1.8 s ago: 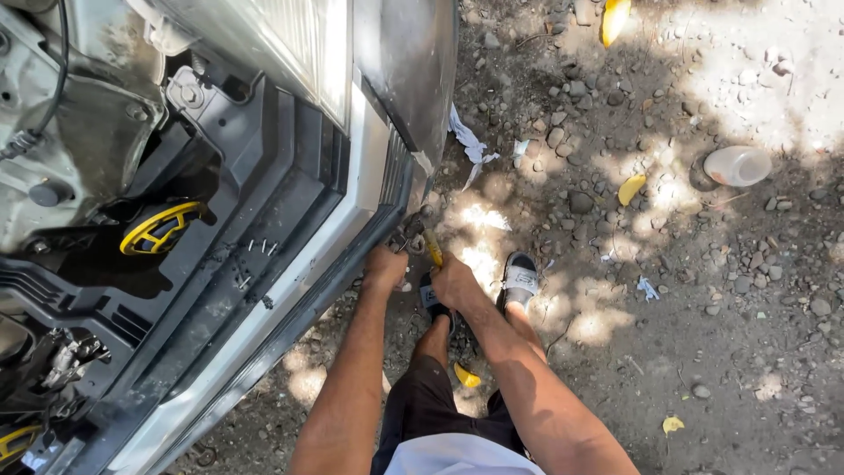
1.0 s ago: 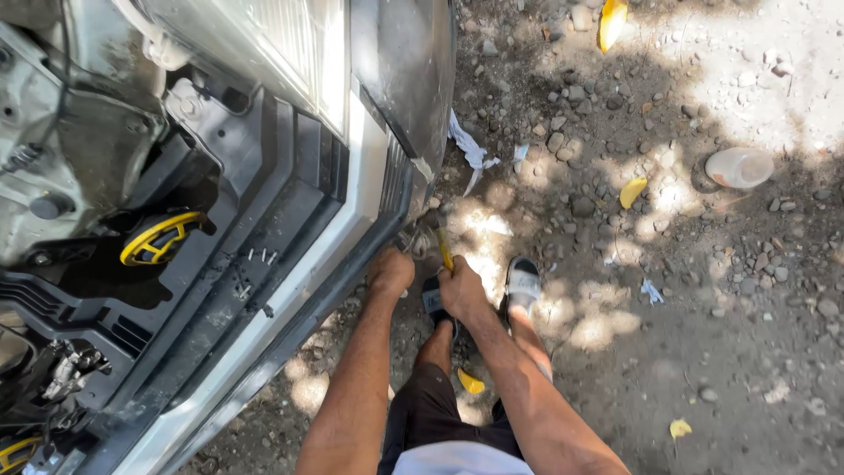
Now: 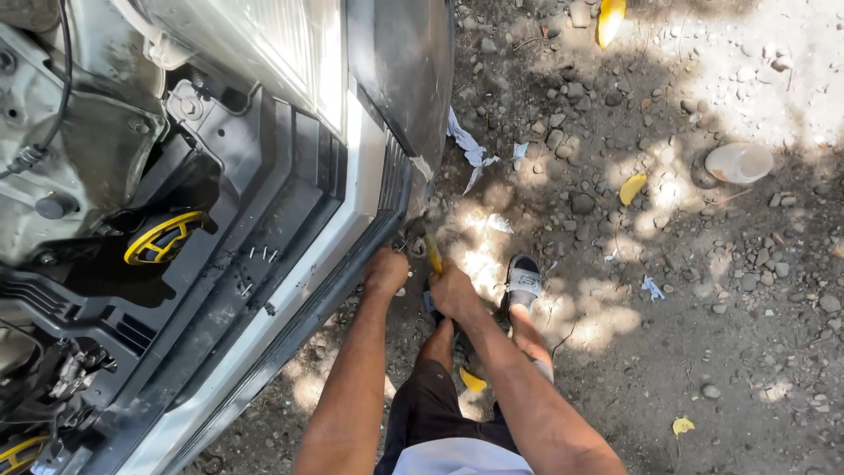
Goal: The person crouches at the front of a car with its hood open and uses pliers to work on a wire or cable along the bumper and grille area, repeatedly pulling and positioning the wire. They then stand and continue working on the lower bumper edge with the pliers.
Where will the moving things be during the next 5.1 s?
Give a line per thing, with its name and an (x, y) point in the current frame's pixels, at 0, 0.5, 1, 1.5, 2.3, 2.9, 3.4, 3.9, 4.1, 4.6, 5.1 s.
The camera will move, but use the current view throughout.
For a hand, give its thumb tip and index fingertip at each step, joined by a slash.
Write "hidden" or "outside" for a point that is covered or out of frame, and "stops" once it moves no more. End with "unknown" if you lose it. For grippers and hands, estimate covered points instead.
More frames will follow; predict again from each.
left hand: (399, 255)/(394, 258) (401, 253)/(397, 262) (399, 250)/(394, 254) (398, 253)/(395, 253) (397, 257)/(394, 262) (394, 257)/(392, 261) (393, 256)/(388, 261) (393, 262)/(388, 269) (392, 263)/(386, 265) (391, 266)/(386, 269) (392, 269)/(386, 274)

